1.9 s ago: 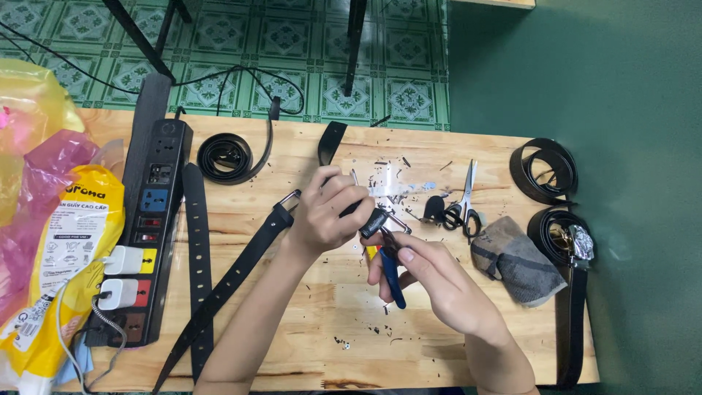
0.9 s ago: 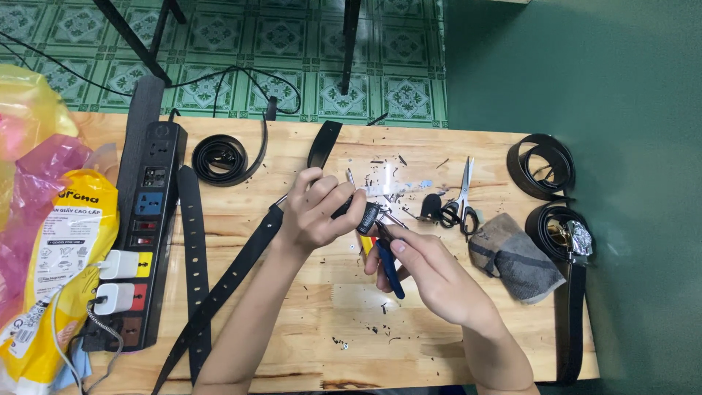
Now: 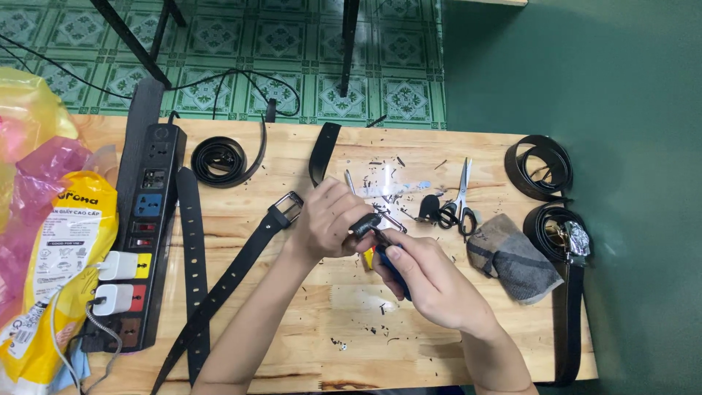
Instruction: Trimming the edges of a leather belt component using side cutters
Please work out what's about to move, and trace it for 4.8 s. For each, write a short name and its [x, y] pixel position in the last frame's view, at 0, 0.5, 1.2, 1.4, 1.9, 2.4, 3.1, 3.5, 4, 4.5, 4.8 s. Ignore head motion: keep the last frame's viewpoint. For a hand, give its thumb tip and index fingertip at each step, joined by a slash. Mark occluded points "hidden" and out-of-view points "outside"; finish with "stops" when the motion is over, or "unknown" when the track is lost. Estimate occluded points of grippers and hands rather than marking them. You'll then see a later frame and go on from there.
blue-handled side cutters: [387, 259] [409, 239] [418, 232] [391, 256] stops
black leather belt strap: [317, 170] [332, 169] [337, 163] [331, 164] [328, 163] [326, 159] [339, 161] [335, 155] [339, 159] [337, 156] [333, 155]
left hand: [372, 239]/[370, 210] [370, 222]/[374, 212] [382, 222]/[385, 206] [380, 213]/[380, 197] [373, 203]/[382, 200] [377, 199]/[378, 201] [381, 214]/[388, 205] [377, 204]/[385, 202] [379, 211]/[388, 206] [376, 206]/[389, 201] [386, 207]/[386, 201]
right hand: [387, 247]/[368, 263] [395, 235]/[382, 239] [399, 230]/[386, 217] [393, 244]/[373, 253] [393, 235]/[389, 263] [391, 231]/[389, 262] [394, 237]/[377, 254] [394, 235]/[390, 267] [393, 235]/[395, 267] [394, 233]/[383, 257] [393, 231]/[383, 266]

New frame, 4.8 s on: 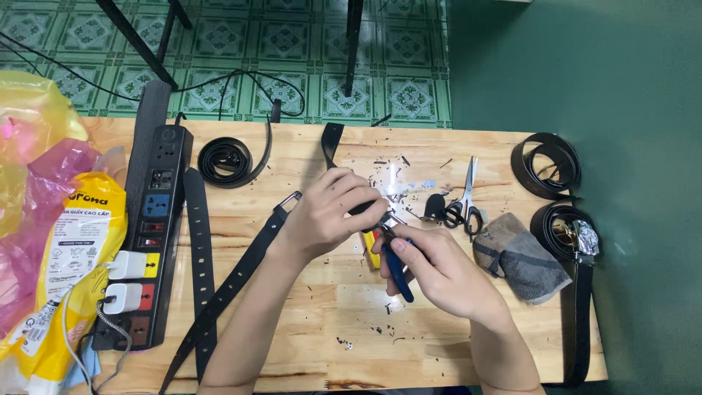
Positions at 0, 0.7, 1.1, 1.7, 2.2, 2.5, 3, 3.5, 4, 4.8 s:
blue-handled side cutters: [393, 261] [394, 257] [385, 263] [400, 244] [390, 257] [398, 252] [399, 253] [402, 258] [397, 259] [404, 258]
black leather belt strap: [330, 161] [331, 163] [328, 159] [327, 151] [329, 155] [335, 169] [337, 171] [345, 177] stops
left hand: [384, 213]/[384, 207] [386, 225]/[386, 210] [375, 205]/[383, 203] [373, 195]/[377, 181] [358, 196]/[371, 182] [364, 209]/[375, 193] [368, 210]/[378, 195] [376, 216]/[383, 206] [369, 227]/[379, 205] [374, 218]/[386, 204]
right hand: [390, 238]/[381, 274] [393, 237]/[378, 270] [391, 241]/[368, 262] [367, 285]/[371, 248] [370, 260]/[358, 224] [376, 249]/[386, 203] [377, 245]/[394, 201] [381, 258]/[388, 209] [378, 256]/[381, 228] [382, 253]/[390, 210]

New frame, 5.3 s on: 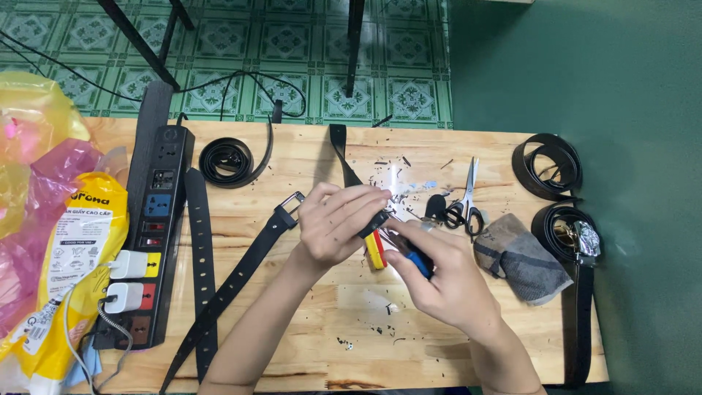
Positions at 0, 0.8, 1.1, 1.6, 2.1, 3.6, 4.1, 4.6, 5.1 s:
blue-handled side cutters: [412, 256] [421, 229] [422, 244] [427, 232] [416, 246] [387, 260] [391, 258] stops
black leather belt strap: [349, 176] [333, 175] [333, 167] [331, 173] [325, 168] [325, 183] [326, 183] [322, 181] [328, 172]
left hand: [376, 230]/[386, 201] [371, 212]/[381, 196] [384, 213]/[378, 203] [386, 221]/[377, 207] [371, 206]/[380, 198] [368, 210]/[382, 200] [368, 208]/[387, 198] [366, 211]/[388, 198] [382, 214]/[391, 207]
right hand: [386, 255]/[385, 225] [402, 227]/[428, 175] [393, 250]/[399, 237] [389, 244]/[414, 191] [393, 243]/[402, 255] [392, 237]/[377, 264] [395, 233]/[383, 259] [399, 232]/[388, 258] [397, 236]/[388, 268]

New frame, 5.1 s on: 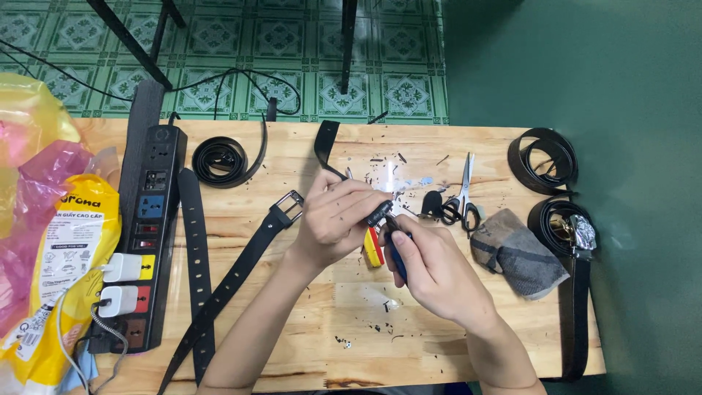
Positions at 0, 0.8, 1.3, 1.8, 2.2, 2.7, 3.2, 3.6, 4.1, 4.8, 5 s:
blue-handled side cutters: [394, 249] [401, 248] [396, 247] [387, 245] [385, 254] [391, 270] [391, 268] [398, 271] [393, 272] [386, 277] [387, 275]
black leather belt strap: [327, 166] [335, 170] [330, 166] [332, 162] [338, 164] [347, 165] [343, 166] [353, 174] stops
left hand: [382, 207]/[391, 200] [376, 207]/[393, 189] [369, 197]/[392, 194] [374, 202]/[391, 204] [367, 202]/[386, 192] [362, 206]/[385, 202] [358, 207]/[378, 204] [359, 206]/[388, 223] [368, 206]/[386, 215] [360, 223]/[379, 208] [353, 220]/[380, 209]
right hand: [397, 229]/[389, 261] [402, 232]/[400, 256] [400, 227]/[394, 258] [393, 231]/[387, 258] [387, 238]/[373, 258] [385, 246]/[368, 275] [384, 241]/[370, 271] [390, 248]/[379, 279] [385, 244]/[378, 279] [380, 253]/[363, 285] [382, 251]/[365, 282]

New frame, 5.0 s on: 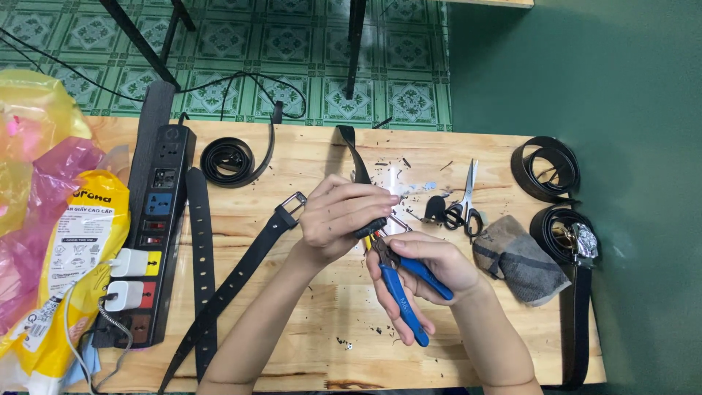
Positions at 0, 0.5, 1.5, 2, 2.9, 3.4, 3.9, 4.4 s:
blue-handled side cutters: [396, 273] [392, 274] [403, 271] [407, 271] [387, 266] [378, 259] [391, 264] [445, 217]
black leather belt strap: [362, 174] [351, 174] [357, 176] [356, 176] [341, 173] [337, 176] [348, 177] [365, 154]
left hand: [366, 218]/[391, 208] [366, 218]/[384, 204] [360, 205]/[388, 214] [364, 206]/[397, 218] [378, 243]/[382, 196] [379, 255]/[381, 194] [385, 234]/[386, 195] [387, 206]/[392, 182]
right hand: [391, 250]/[374, 279] [387, 247]/[369, 280] [389, 247]/[389, 276] [397, 245]/[392, 277] [389, 241]/[368, 269] [386, 239]/[361, 264] [403, 252]/[377, 266] [427, 219]/[418, 203]

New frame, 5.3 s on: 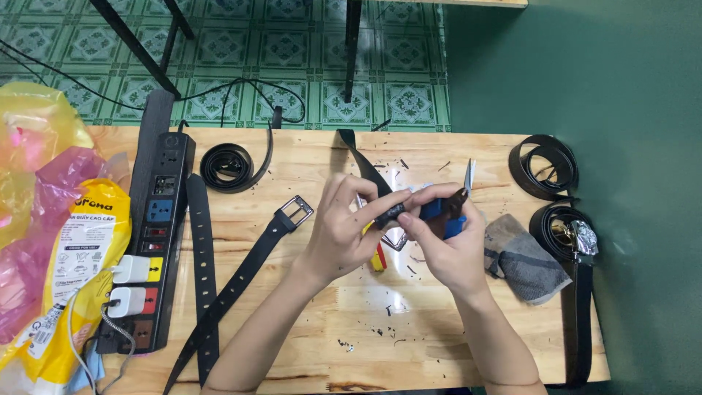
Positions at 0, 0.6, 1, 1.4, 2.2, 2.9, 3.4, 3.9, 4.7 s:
blue-handled side cutters: [445, 213] [460, 224] [449, 230] [421, 247] [408, 253] stops
black leather belt strap: [374, 179] [387, 182] [359, 198] [349, 187] [347, 192] [347, 192] [351, 193] [346, 195] [349, 200]
left hand: [402, 220]/[406, 195] [389, 217]/[389, 167] [391, 234]/[373, 163] [372, 207]/[362, 159] [376, 211]/[367, 161] [376, 212]/[362, 162] [374, 208]/[357, 162] [370, 207]/[345, 164] [383, 219]/[359, 177]
right hand: [401, 213]/[416, 199] [411, 208]/[428, 208] [468, 236]/[414, 211] [441, 242]/[388, 227] [422, 234]/[383, 250] [418, 230]/[380, 246] [420, 234]/[376, 240] [423, 233]/[379, 240] [421, 228]/[377, 235]

